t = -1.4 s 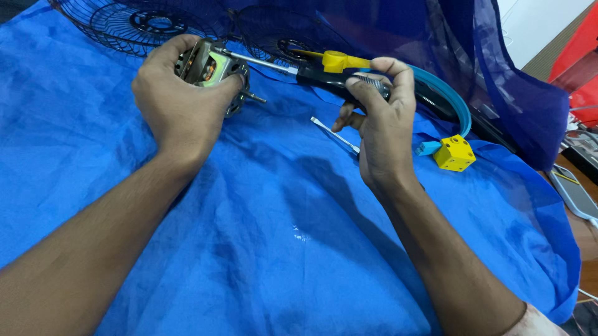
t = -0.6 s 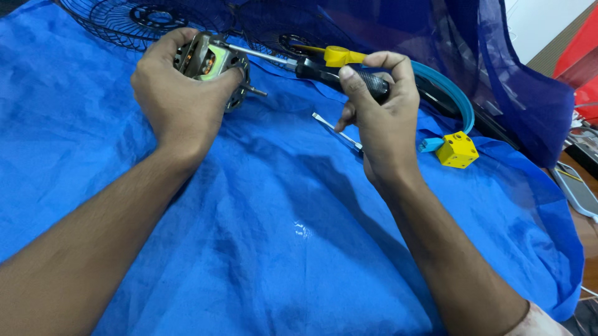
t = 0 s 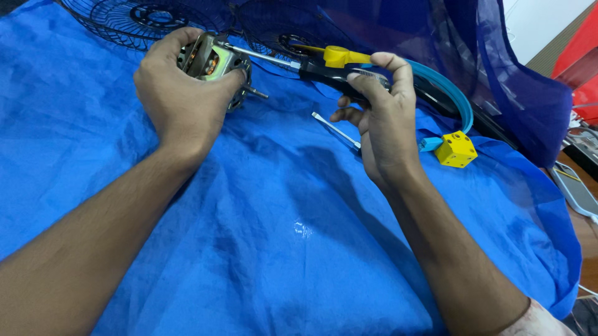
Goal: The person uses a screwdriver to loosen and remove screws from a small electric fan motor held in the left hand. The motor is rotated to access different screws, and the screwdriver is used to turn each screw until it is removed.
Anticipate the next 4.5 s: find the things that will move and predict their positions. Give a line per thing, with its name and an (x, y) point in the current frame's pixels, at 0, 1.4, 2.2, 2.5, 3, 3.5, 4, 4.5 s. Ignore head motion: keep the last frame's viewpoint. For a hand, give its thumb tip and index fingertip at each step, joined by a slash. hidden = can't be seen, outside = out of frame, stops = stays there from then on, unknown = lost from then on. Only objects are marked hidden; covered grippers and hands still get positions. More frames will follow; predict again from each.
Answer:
right hand: (355, 72)/(371, 63) (360, 65)/(365, 67) (352, 73)/(355, 72) (370, 61)/(356, 75) (356, 72)/(365, 67) (370, 62)/(377, 60) (359, 67)/(352, 78) (345, 83)/(368, 57)

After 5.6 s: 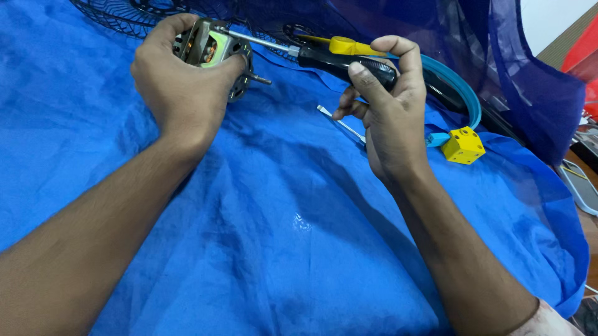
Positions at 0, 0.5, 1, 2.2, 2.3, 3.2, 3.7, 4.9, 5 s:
right hand: (355, 63)/(372, 45) (367, 59)/(360, 64) (362, 72)/(379, 51) (364, 55)/(358, 59) (362, 61)/(366, 52) (355, 70)/(371, 51) (363, 59)/(372, 46) (368, 59)/(365, 66) (365, 71)/(373, 61)

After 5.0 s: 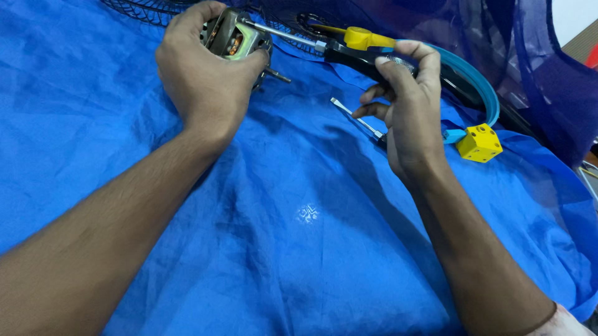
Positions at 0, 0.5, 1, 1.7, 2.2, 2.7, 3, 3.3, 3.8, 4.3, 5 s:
left hand: (257, 48)/(220, 8) (258, 46)/(222, 11) (259, 48)/(224, 12) (260, 45)/(218, 9) (263, 47)/(225, 10) (257, 47)/(225, 19) (263, 51)/(236, 17) (269, 52)/outside (264, 50)/outside (258, 46)/outside (261, 47)/(214, 9)
right hand: (388, 61)/(396, 51) (388, 44)/(403, 35) (389, 51)/(390, 49) (383, 57)/(381, 55) (376, 74)/(398, 47) (390, 57)/(399, 51) (383, 70)/(394, 61) (378, 69)/(394, 56) (371, 70)/(392, 47) (382, 55)/(380, 58) (401, 41)/(394, 51)

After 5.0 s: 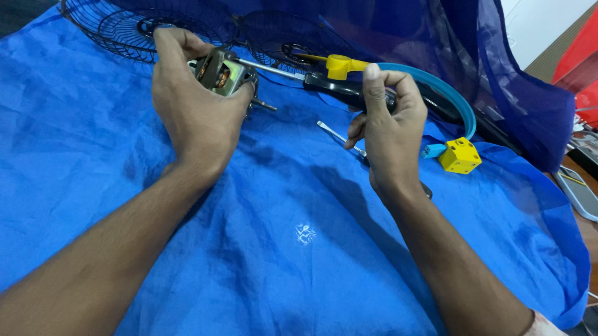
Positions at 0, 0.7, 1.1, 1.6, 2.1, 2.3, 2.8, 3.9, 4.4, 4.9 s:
large black-handled screwdriver: (317, 82) (311, 89) (310, 90) (311, 93) (310, 96) (314, 91) (313, 92) (314, 92) (317, 100) (320, 89)
left hand: (244, 80)/(198, 51) (243, 81)/(199, 57) (243, 83)/(197, 54) (246, 84)/(203, 57) (245, 83)/(205, 60) (247, 86)/(207, 64) (247, 83)/(207, 62) (248, 83)/(208, 65) (249, 83)/(215, 65) (247, 83)/(215, 69)
right hand: (371, 72)/(366, 79) (368, 79)/(351, 88) (358, 85)/(342, 97) (361, 88)/(346, 96) (340, 103)/(347, 90) (345, 95)/(362, 70) (362, 90)/(348, 93) (362, 78)/(346, 109) (359, 91)/(345, 105) (351, 104)/(357, 87)

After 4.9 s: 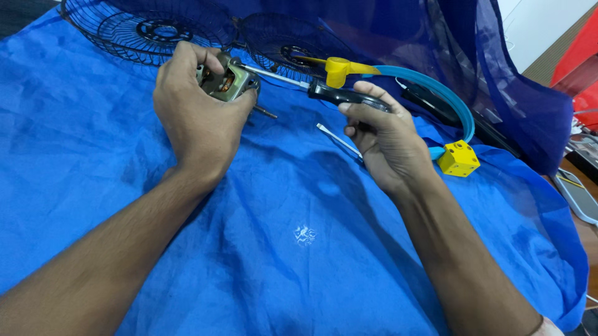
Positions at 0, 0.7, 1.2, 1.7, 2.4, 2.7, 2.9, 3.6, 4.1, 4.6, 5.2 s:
small metal fan motor: (227, 82) (226, 82) (226, 81) (226, 82) (225, 81) (227, 83) (228, 82) (233, 95) (224, 93) (223, 92) (218, 88)
large black-handled screwdriver: (320, 91) (314, 101) (316, 100) (315, 102) (315, 98) (317, 98) (317, 103) (319, 97) (320, 95) (319, 94) (315, 95)
left hand: (246, 84)/(214, 71) (246, 83)/(216, 71) (246, 86)/(216, 73) (246, 87)/(216, 75) (244, 85)/(214, 73) (247, 87)/(218, 75) (248, 86)/(219, 73) (236, 53)/(218, 53) (210, 55)/(217, 55) (208, 54)/(215, 54) (200, 50)/(207, 51)
right hand: (350, 105)/(356, 88) (358, 93)/(343, 109) (355, 100)/(343, 110) (340, 116)/(346, 98) (360, 88)/(342, 113) (344, 116)/(348, 94) (353, 98)/(340, 116) (341, 111)/(345, 101) (350, 105)/(352, 105) (352, 103)/(356, 100) (365, 87)/(346, 102)

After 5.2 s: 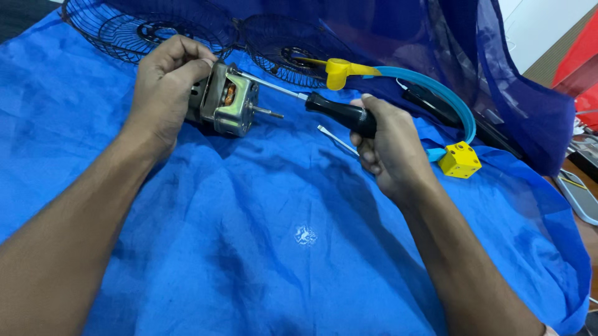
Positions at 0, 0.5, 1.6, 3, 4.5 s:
small metal fan motor: (223, 99) (225, 104) (225, 105) (232, 108) (228, 101)
large black-handled screwdriver: (318, 104) (325, 92) (321, 102) (334, 83) (326, 86)
left hand: (206, 63)/(213, 63) (207, 69)/(213, 70) (208, 72)/(211, 72) (218, 76)/(220, 71) (208, 72)/(210, 68)
right hand: (368, 96)/(349, 111) (387, 83)/(373, 92) (385, 96)/(375, 99) (402, 81)/(396, 81) (390, 92)/(388, 85)

